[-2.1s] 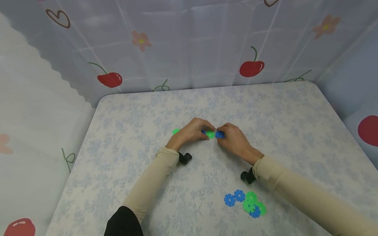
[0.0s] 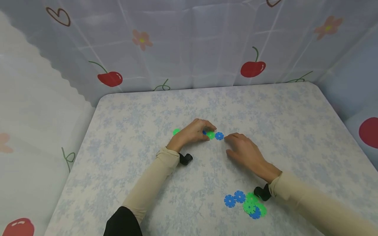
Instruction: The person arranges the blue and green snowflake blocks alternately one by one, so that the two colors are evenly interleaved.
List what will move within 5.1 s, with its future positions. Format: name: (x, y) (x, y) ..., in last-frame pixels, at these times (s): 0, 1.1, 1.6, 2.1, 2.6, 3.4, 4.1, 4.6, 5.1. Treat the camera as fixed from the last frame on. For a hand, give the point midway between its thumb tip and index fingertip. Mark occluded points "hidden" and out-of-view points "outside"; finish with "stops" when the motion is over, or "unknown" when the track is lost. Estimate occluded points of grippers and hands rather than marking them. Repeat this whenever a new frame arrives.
green snowflake block: (250, 207) (250, 207) (248, 208) (248, 206) (243, 181) (231, 140) (228, 137) stops
left hand: (214, 135) (223, 136) stops
right hand: (227, 145) (247, 197) (248, 211) (248, 210) (243, 183) (232, 141) (230, 137) stops

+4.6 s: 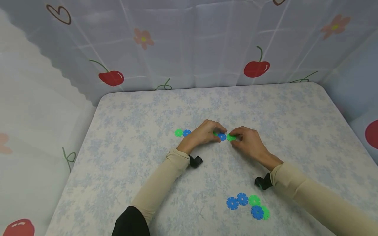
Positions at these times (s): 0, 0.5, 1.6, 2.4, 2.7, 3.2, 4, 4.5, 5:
blue snowflake block: (233, 203) (233, 203) (233, 203) (231, 206) (230, 207) (236, 175) (241, 138) stops
left hand: (226, 137) (226, 137) (228, 136) (235, 138) stops
right hand: (232, 138) (233, 137) (233, 197) (230, 208) (230, 208) (235, 176) (241, 139) stops

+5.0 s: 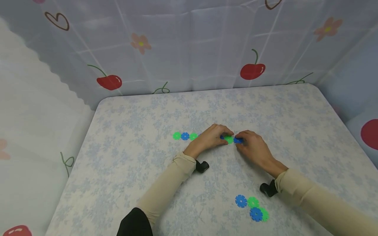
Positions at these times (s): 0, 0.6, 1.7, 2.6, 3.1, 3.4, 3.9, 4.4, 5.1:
green snowflake block: (265, 215) (265, 215) (265, 215) (266, 217) (270, 210) (262, 194) (252, 154) (248, 141) (248, 141)
left hand: (233, 139) (233, 139) (241, 140) stops
right hand: (238, 141) (240, 141) (262, 204) (260, 218) (264, 209) (258, 193) (250, 152) (247, 138) (246, 138)

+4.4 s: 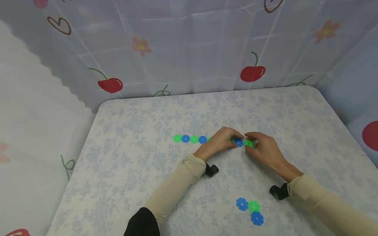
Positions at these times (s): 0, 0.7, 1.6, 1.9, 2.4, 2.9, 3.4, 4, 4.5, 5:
blue snowflake block: (242, 204) (242, 204) (242, 204) (242, 204) (241, 207) (240, 212) (240, 213) (241, 199) (254, 161) (259, 145)
left hand: (242, 142) (242, 142) (242, 142) (242, 142) (247, 140) (253, 143) stops
right hand: (247, 140) (247, 140) (251, 154) (244, 185) (240, 210) (239, 214) (239, 215) (242, 201) (254, 163) (260, 146)

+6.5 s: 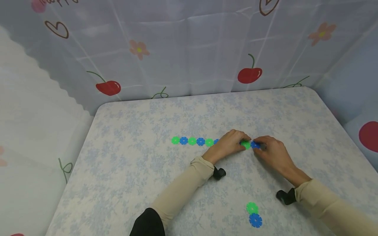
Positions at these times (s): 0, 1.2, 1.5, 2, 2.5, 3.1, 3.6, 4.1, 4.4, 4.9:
green snowflake block: (252, 208) (252, 208) (251, 210) (246, 210) (243, 212) (256, 178) (264, 152) (266, 145) stops
left hand: (250, 144) (251, 144) (255, 144) stops
right hand: (256, 145) (252, 210) (248, 212) (245, 215) (240, 214) (256, 180) (265, 154) (267, 146) stops

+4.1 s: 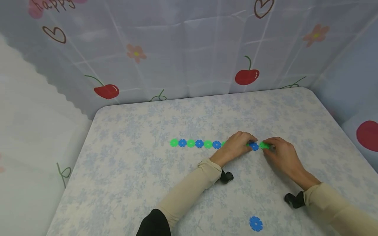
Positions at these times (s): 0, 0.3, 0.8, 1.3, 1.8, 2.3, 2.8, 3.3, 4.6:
blue snowflake block: (256, 224) (256, 224) (256, 224) (256, 224) (256, 224) (255, 223) (254, 229) (255, 231) (275, 147)
right hand: (265, 146) (265, 146) (264, 147) (258, 168) (257, 202) (253, 223) (251, 230) (250, 229) (275, 147)

